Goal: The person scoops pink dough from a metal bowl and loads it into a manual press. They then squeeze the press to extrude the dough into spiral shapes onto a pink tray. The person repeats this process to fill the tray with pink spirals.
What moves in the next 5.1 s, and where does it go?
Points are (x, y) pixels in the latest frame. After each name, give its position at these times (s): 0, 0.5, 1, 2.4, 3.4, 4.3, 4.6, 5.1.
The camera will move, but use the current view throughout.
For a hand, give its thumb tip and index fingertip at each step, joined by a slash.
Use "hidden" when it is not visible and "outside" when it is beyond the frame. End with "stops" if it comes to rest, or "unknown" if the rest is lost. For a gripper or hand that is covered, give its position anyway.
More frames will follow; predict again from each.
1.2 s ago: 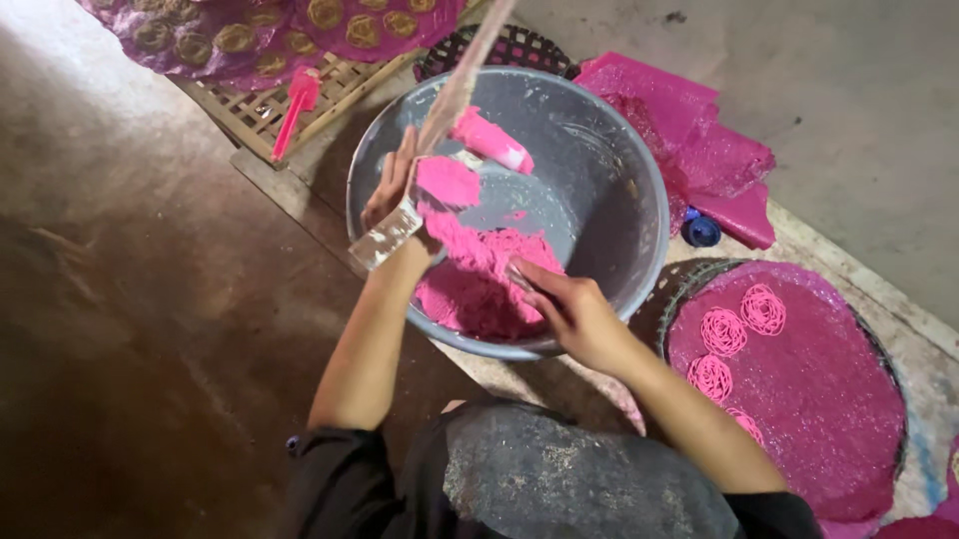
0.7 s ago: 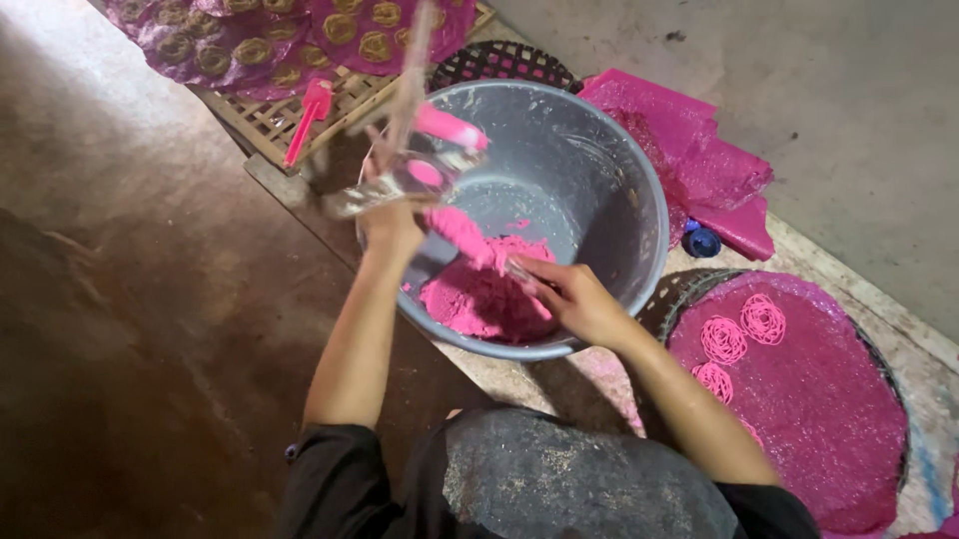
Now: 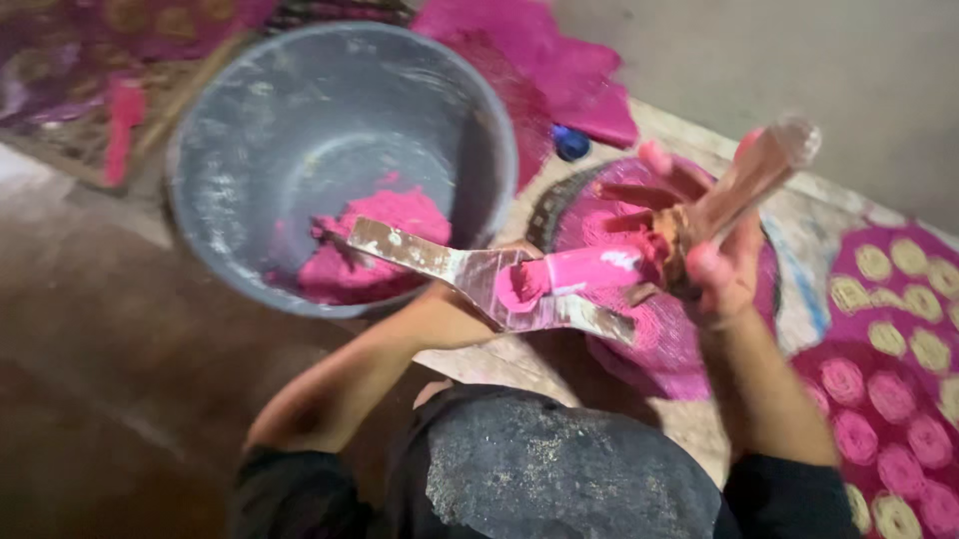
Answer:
wooden press base with barrel: (502, 289) (641, 277) (674, 295) (667, 246) (700, 232) (706, 202) (704, 205) (742, 206)
wooden press plunger: (704, 225) (722, 249) (730, 278) (710, 249) (741, 222) (742, 190) (739, 197) (781, 198)
left hand: (527, 321)/(530, 275) (656, 314)/(671, 302) (638, 177)/(693, 158) (629, 176)/(651, 199) (661, 120)/(691, 130) (665, 105)/(682, 116) (654, 143)/(682, 159) (620, 237)/(644, 208)
right hand: (685, 249)/(742, 112) (757, 312)/(782, 214) (773, 337)/(721, 355) (751, 277)/(721, 306) (773, 256)/(737, 302) (771, 221)/(756, 263) (779, 213)/(756, 253) (812, 234)/(770, 272)

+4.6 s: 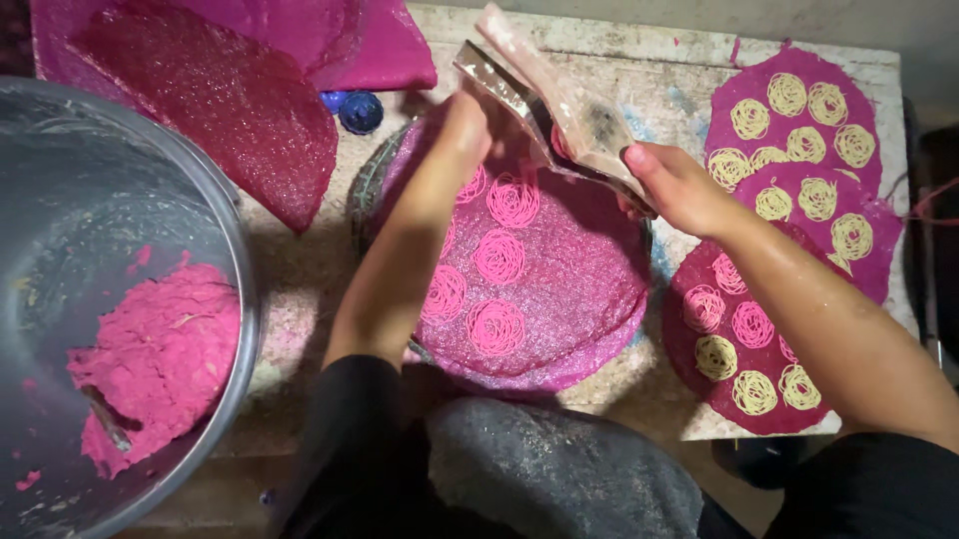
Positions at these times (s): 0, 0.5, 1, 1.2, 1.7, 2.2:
wooden press base with barrel: (551, 142) (592, 135) (701, 234) (668, 246) (481, 324) (454, 308)
wooden press plunger: (587, 120) (633, 113) (771, 238) (733, 242) (516, 291) (479, 279)
round tray lined with pink plastic: (506, 247) (506, 247) (512, 252) (507, 242) (477, 259) (477, 259)
left hand: (469, 68)/(511, 75) (473, 206)/(487, 161) (439, 348)/(383, 304) (380, 267)/(364, 234) (335, 221)/(407, 201) (310, 223)/(357, 242)
right hand: (632, 147)/(623, 192) (676, 159)/(644, 202) (793, 315)/(683, 289) (763, 321)/(668, 300) (569, 296)/(561, 344) (522, 289)/(541, 313)

